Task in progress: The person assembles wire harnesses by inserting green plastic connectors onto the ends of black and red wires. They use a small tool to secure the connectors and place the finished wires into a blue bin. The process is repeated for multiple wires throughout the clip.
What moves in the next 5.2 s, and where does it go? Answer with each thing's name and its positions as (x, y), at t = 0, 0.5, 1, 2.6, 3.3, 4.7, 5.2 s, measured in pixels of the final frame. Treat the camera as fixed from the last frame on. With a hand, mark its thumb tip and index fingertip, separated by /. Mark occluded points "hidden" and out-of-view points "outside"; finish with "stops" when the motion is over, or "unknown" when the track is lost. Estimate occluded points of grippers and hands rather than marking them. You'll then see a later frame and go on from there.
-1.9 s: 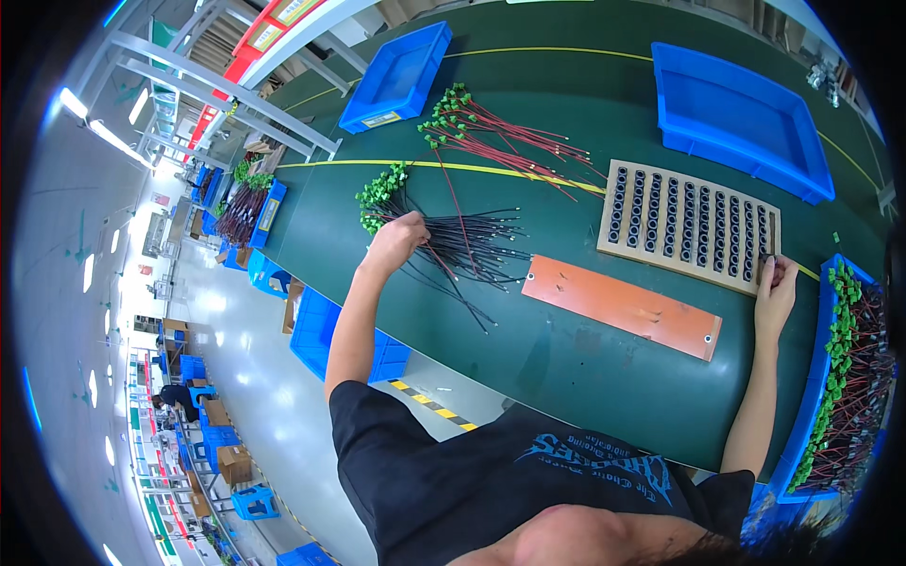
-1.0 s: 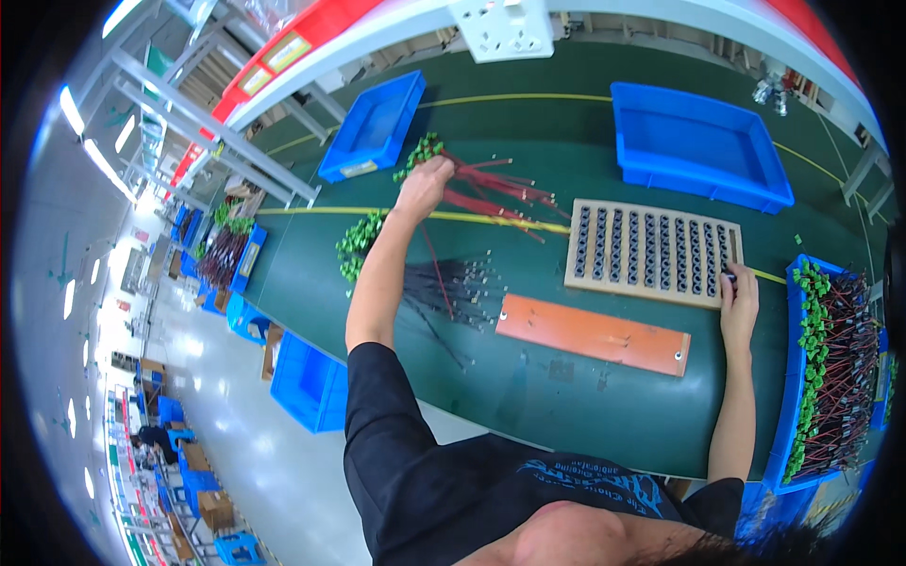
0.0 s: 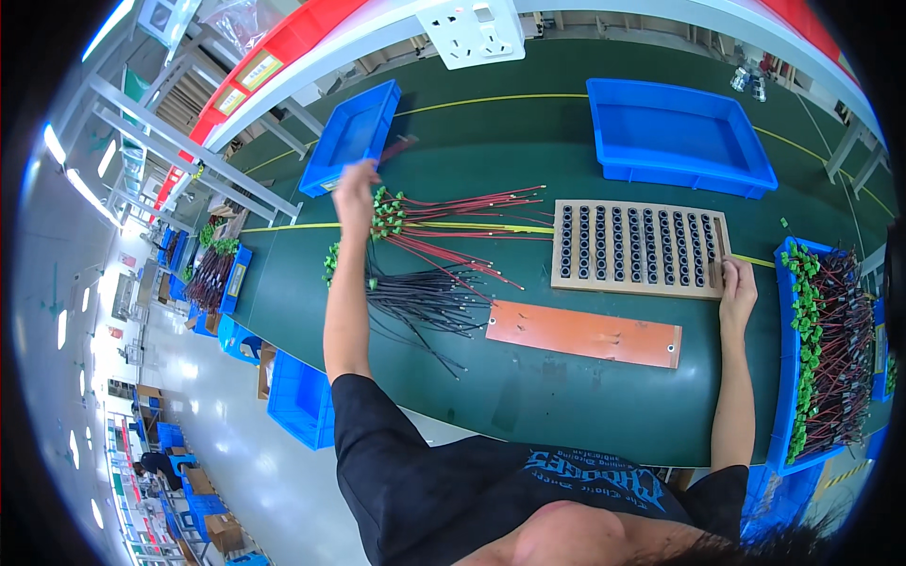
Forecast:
red and black wire pair with green connectors: (371, 170) (554, 313) (568, 329) (591, 326) (609, 337) (592, 344) (592, 341)
black ferrite sleeve: (721, 267) (635, 326) (657, 328) (675, 318) (606, 336) (581, 339) (579, 340)
left hand: (369, 174)/(376, 166) (562, 318)/(563, 312) (581, 338)/(581, 333) (574, 332)/(574, 327) (549, 345)/(557, 326) (512, 321)/(518, 309) (519, 346)/(521, 320)
right hand: (729, 262)/(729, 256) (629, 332)/(636, 291) (665, 320)/(655, 300) (688, 312)/(680, 290) (612, 334)/(595, 316) (588, 342)/(578, 326) (586, 340)/(574, 330)

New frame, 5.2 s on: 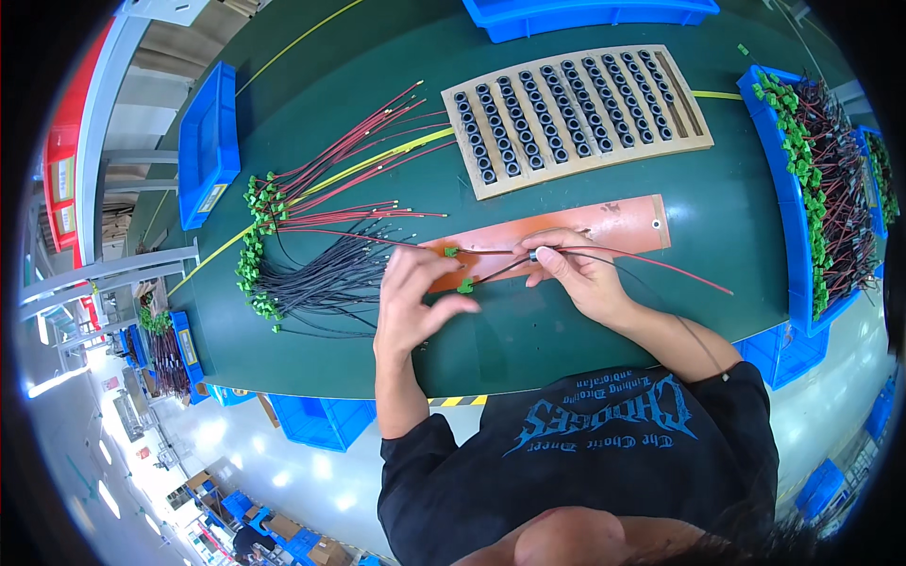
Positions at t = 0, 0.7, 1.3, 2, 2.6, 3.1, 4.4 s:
red and black wire pair with green connectors: (552, 252) (552, 254) (549, 257) (514, 240) (499, 238) (520, 244) (546, 220)
left hand: (467, 290)/(454, 261) (452, 291)/(446, 267) (448, 276)/(447, 260) (500, 296)/(520, 267) (421, 214)/(425, 189) (512, 193)/(513, 179) (547, 217)/(547, 212)
right hand: (544, 253)/(524, 246) (541, 258)/(523, 249) (536, 267)/(520, 256) (510, 253)/(513, 238) (516, 253)/(522, 245) (540, 265)/(538, 248) (569, 188)/(578, 183)

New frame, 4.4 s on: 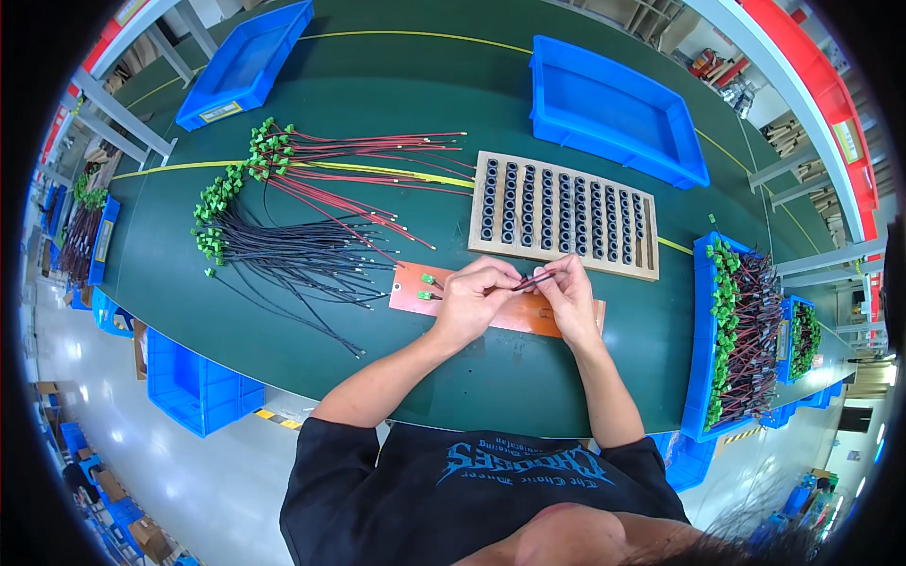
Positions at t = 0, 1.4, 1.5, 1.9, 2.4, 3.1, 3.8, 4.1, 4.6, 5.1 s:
red and black wire pair with green connectors: (510, 289) (509, 285) (508, 291) (537, 298) (525, 295) (503, 306) (507, 314) (512, 311) stops
black ferrite sleeve: hidden (526, 288) (520, 296) hidden hidden (521, 307) stops
left hand: (512, 287)/(515, 282) (524, 299)/(515, 288) (525, 306)/(517, 288) (536, 300)/(540, 296) (539, 301)/(543, 300) (519, 313)/(523, 291) (502, 316)/(507, 309) (521, 321)/(516, 310) (515, 318)/(510, 308) (513, 317)/(511, 306)
right hand: (539, 271)/(546, 270) (541, 283)/(539, 283) (542, 288)/(541, 286) (578, 291)/(569, 292) (559, 296)/(551, 296) (553, 301)/(552, 311) (548, 309)/(558, 314) (549, 309)/(559, 314) (566, 307)/(573, 317) (571, 306)/(581, 320)

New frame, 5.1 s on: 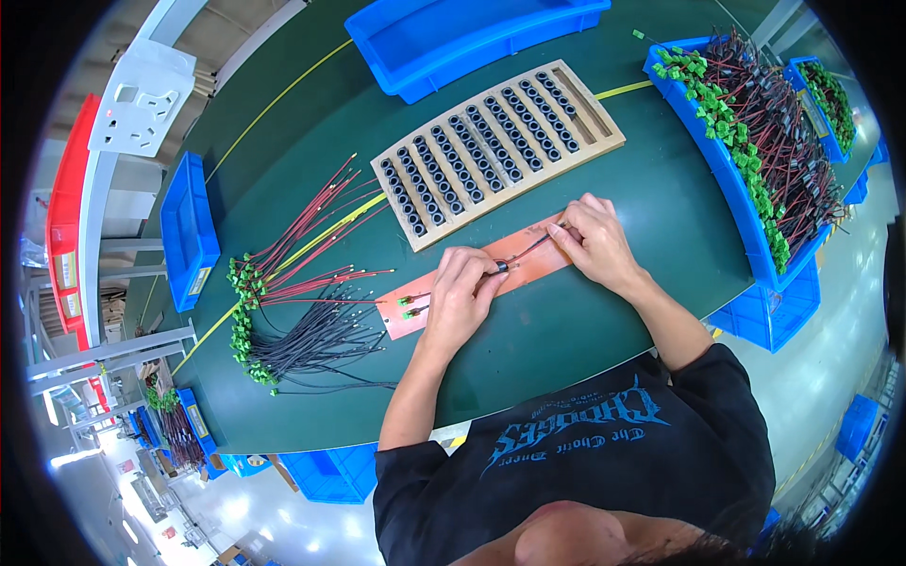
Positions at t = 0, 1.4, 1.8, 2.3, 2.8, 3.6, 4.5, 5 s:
red and black wire pair with green connectors: (495, 270) (496, 270) (473, 274) (488, 267) (477, 255) (540, 271) (514, 261) (529, 278)
black ferrite sleeve: (501, 266) (504, 267) (497, 266) (487, 263) (474, 260) (537, 290) (513, 275) (533, 287)
left hand: (502, 277)/(490, 272) (497, 280)/(485, 273) (483, 273)/(473, 267) (488, 278)/(483, 275) (464, 283)/(461, 271) (538, 298)/(536, 272) (488, 263)/(516, 256) (515, 279)/(534, 270)
right hand: (552, 230)/(572, 236) (554, 240)/(564, 210) (499, 263)/(499, 252) (513, 258)/(512, 250) (502, 234)/(492, 222) (538, 222)/(525, 233) (564, 181)/(540, 205) (520, 224)/(506, 233)

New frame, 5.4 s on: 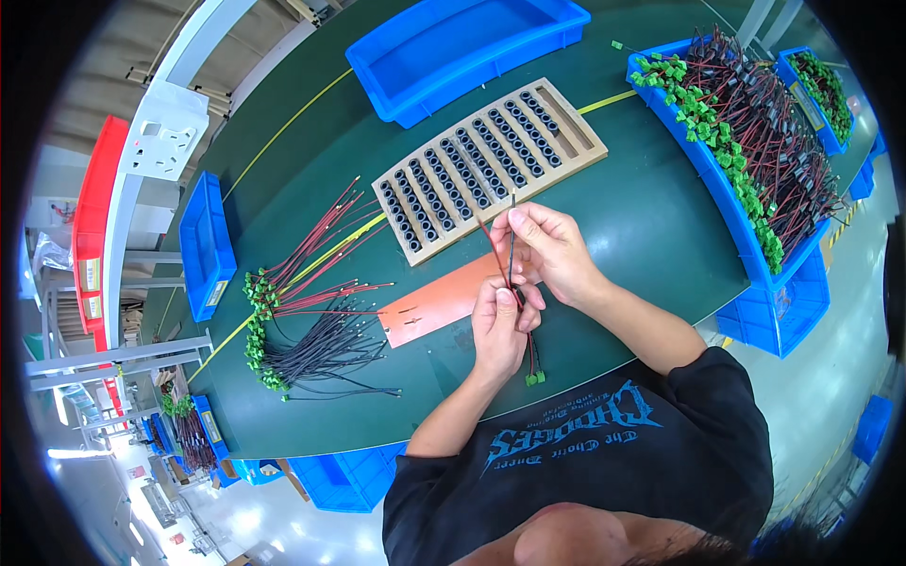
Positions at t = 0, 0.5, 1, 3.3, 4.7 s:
left hand: (496, 289)/(520, 280) (513, 282)/(540, 285) (516, 295)/(528, 279) (561, 335)/(555, 320) (322, 339)/(329, 322)
right hand: (517, 210)/(500, 234) (509, 213)/(502, 235) (511, 221)/(498, 236) (478, 427)/(507, 370) (508, 188)/(464, 177)

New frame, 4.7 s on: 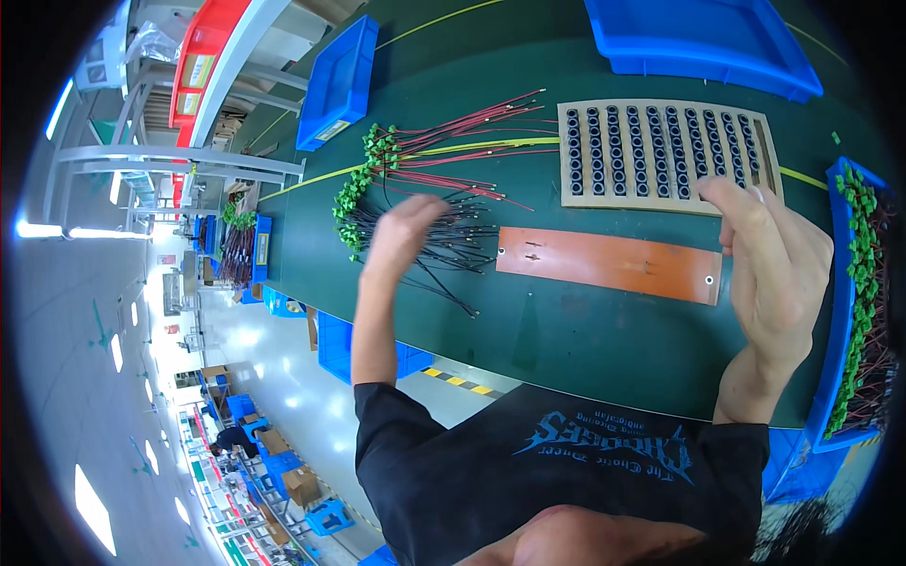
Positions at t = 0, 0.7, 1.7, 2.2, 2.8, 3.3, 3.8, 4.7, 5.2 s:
red and black wire pair with green connectors: hidden hidden (393, 187) (589, 284) (601, 273) (589, 296) (611, 273) (609, 252) (610, 259)
black ferrite sleeve: hidden hidden (775, 170) (653, 270) (671, 248) (635, 273) (623, 267) (602, 253) (599, 260)
left hand: (428, 224)/(445, 211) (403, 221)/(409, 214) (396, 183)/(405, 181) (628, 280)/(634, 269) (634, 267)/(641, 257) (640, 292)/(641, 205) (589, 292)/(597, 288) (526, 251)/(524, 212) (529, 250)/(524, 220)
right hand: (731, 213)/(711, 176) (739, 156)/(732, 145) (775, 171)/(767, 168) (669, 271)/(658, 254) (684, 253)/(674, 233) (651, 269)/(635, 259) (653, 252)/(626, 241) (620, 248)/(599, 241) (617, 255)/(597, 248)

